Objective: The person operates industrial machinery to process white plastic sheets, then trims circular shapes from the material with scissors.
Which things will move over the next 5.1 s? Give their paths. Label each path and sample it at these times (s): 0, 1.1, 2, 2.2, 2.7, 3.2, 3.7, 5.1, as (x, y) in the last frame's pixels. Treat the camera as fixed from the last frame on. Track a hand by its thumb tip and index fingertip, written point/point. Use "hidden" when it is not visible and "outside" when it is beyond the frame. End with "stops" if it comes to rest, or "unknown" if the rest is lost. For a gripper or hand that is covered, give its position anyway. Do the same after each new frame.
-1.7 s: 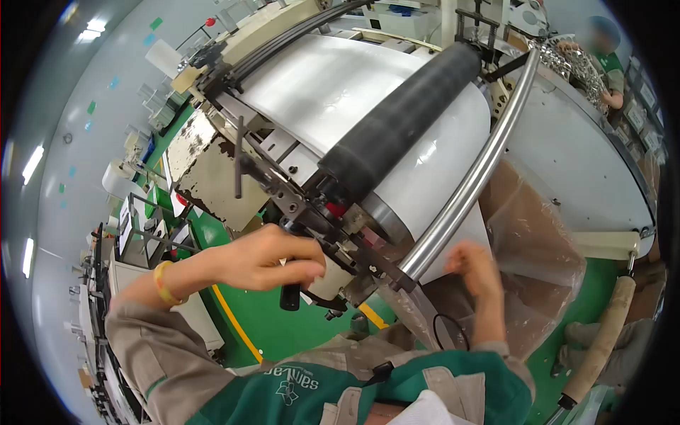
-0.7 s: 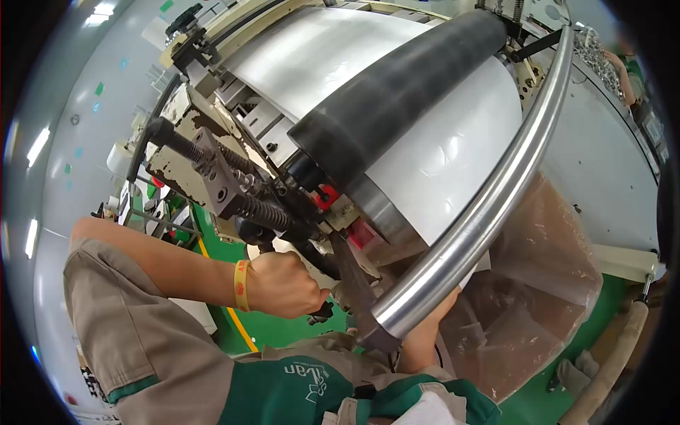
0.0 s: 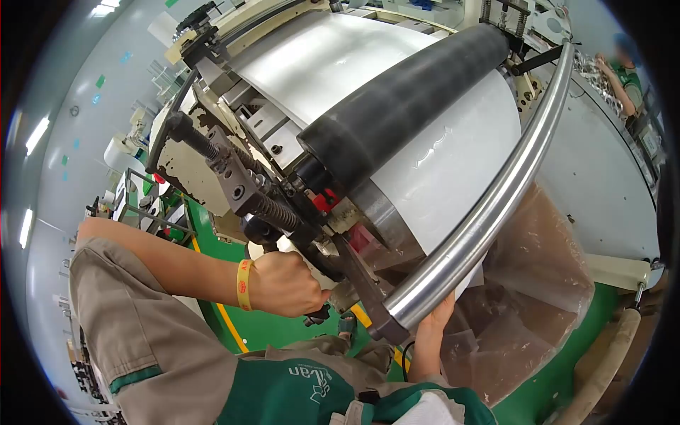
white plastic sheet web: hidden (446, 166) (353, 70) stops
black roller lever handle: (272, 253) (274, 249) (259, 222) (210, 210) (228, 203) (205, 209) stops
metal T-handle screw: (174, 123) (174, 123) (174, 123) (174, 123) (174, 123) (174, 123) (174, 123) (220, 131)
left hand: (319, 298)/(289, 289) (323, 299)/(289, 290) (136, 262)/(141, 256) (160, 297)/(160, 292) (164, 290)/(165, 285) (174, 289)/(175, 285) (98, 212)/(101, 201) (189, 138)/(215, 82)

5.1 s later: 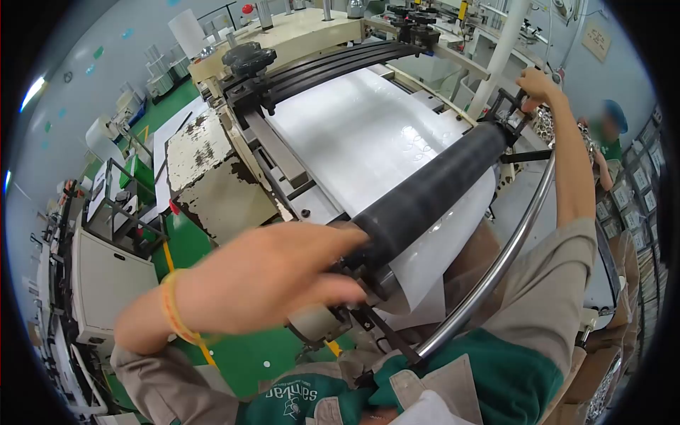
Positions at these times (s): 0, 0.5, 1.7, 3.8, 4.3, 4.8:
metal T-handle screw: (340, 260) (350, 275) (329, 250) (181, 232) stops
left hand: (352, 288)/(356, 240) (334, 303)/(366, 279) (261, 264)/(333, 242) unknown
right hand: (520, 83)/(521, 77) (521, 98)/(526, 90) (511, 76)/(531, 84) unknown

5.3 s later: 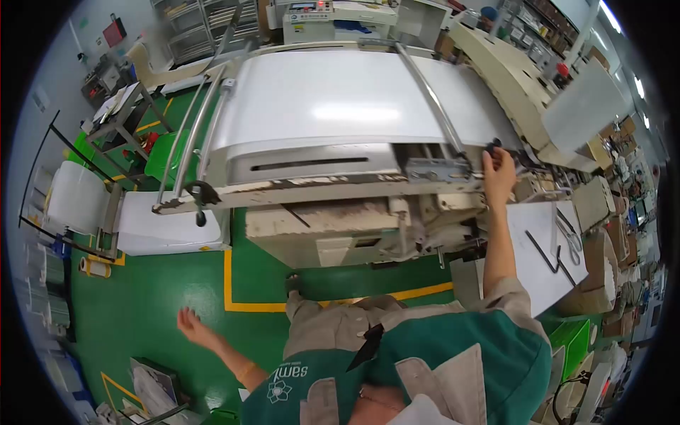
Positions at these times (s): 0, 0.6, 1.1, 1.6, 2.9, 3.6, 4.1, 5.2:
left hand: (188, 312)/(180, 309) (192, 174)/(186, 165) (220, 209)/(220, 206) (311, 308)/(308, 307) (514, 318)/(510, 314) (509, 376)/(506, 380) (492, 404)/(489, 406) outside
right hand: (489, 154)/(497, 150) (501, 152)/(505, 160) (491, 164)/(501, 162) (398, 412)/(395, 410) (562, 353)/(559, 354) (573, 306)/(572, 304) (530, 381)/(527, 379) outside

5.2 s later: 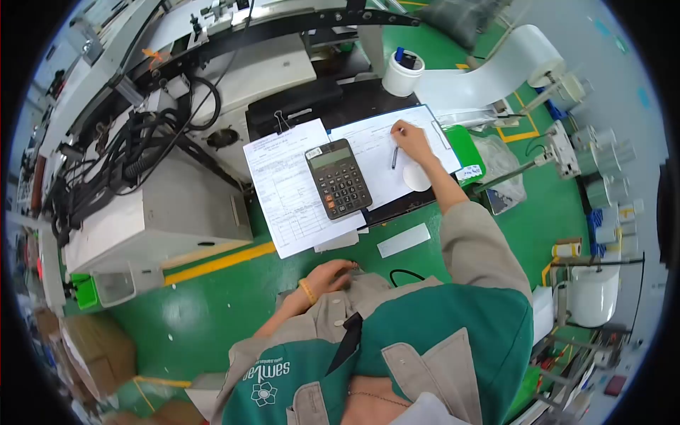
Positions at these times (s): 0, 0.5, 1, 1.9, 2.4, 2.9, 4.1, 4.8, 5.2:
blue pen: (395, 154) (459, 188) (460, 189) (461, 191) (461, 191) (457, 192) hidden hidden hidden
left hand: (346, 278)/(350, 266) (417, 216)/(420, 190) (419, 213)/(420, 189) unknown
right hand: (400, 136)/(397, 132) (439, 173)/(429, 172) (431, 185)/(435, 187) (433, 184)/(436, 187) (433, 183)/(437, 187) (434, 183)/(436, 186) (161, 345)/(161, 343) (128, 419)/(130, 420) (129, 418)/(131, 419)

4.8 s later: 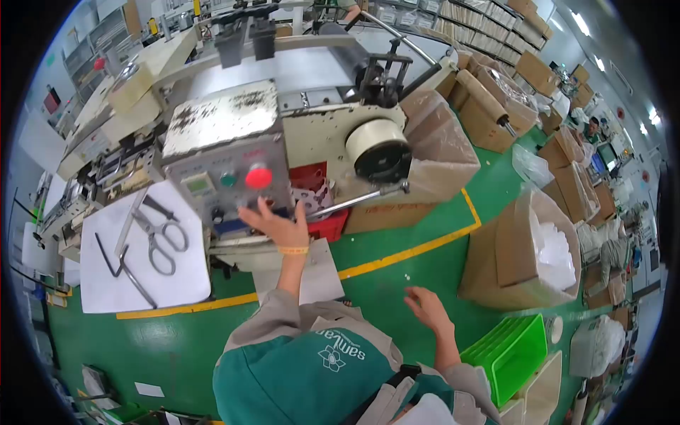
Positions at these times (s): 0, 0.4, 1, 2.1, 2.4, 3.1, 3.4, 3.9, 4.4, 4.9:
white plastic sheet web: (282, 72) (282, 72) (282, 72) (364, 88) (368, 87) (374, 95) (386, 98) (406, 89) (415, 81) (434, 102)
plastic-lined cardboard box: (420, 159) (420, 159) (420, 159) (420, 159) (420, 159) (420, 159) (420, 159) (406, 178) (428, 165) (471, 155)
left hand: (300, 203)/(257, 198) (294, 186)/(260, 193) (294, 178)/(255, 194) (281, 195)/(260, 220) (274, 211)/(255, 233) (290, 216)/(274, 231) (379, 212)/(380, 218) (388, 167)/(383, 177) (433, 165)/(427, 171) (482, 167)/(478, 172)
right hand: (412, 298)/(413, 288) (448, 243)/(446, 238) (441, 150)/(437, 148) (423, 119)/(422, 122) (433, 120)/(431, 123) (443, 130)/(440, 132) (450, 126)/(448, 128) (467, 116)/(467, 118) (479, 107)/(481, 111) (476, 106)/(477, 107)

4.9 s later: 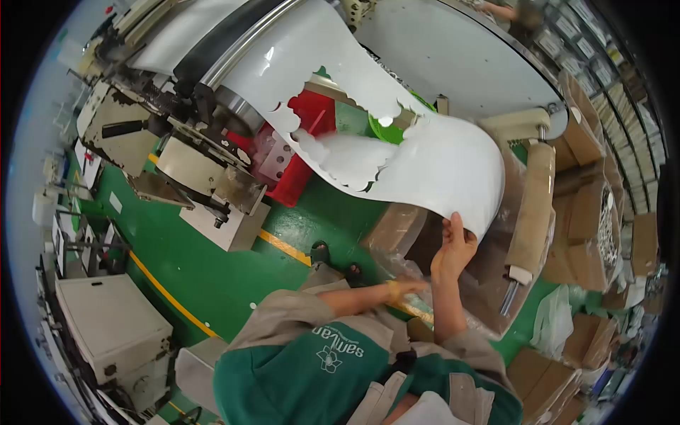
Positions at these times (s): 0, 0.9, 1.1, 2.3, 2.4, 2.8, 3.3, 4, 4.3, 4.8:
white plastic sheet web: (393, 149) (349, 117) (360, 151) (372, 141) (381, 144) (354, 144) (328, 142) (342, 146) (311, 146) (305, 154)
plastic-lined cardboard box: (457, 260) (462, 226) stops
red plastic bin: (287, 149) (296, 160) (308, 175) (318, 185) stops
left hand: (419, 293)/(418, 290) (316, 204)/(317, 196) (339, 227)/(339, 219) (128, 150)/(112, 166) (125, 154)/(111, 168) (122, 153)/(109, 162) (124, 152)/(110, 162) (123, 155)/(109, 163) (123, 157)/(109, 162) (108, 165)/(99, 168)
right hand: (458, 216)/(459, 218) (383, 134)/(385, 125) (341, 168)/(342, 174) (377, 206)/(381, 189) (399, 197)/(409, 177) (374, 201)/(381, 186) (358, 201)/(360, 193) (328, 171)/(328, 168) (315, 189)/(318, 186) (300, 190)/(304, 186)

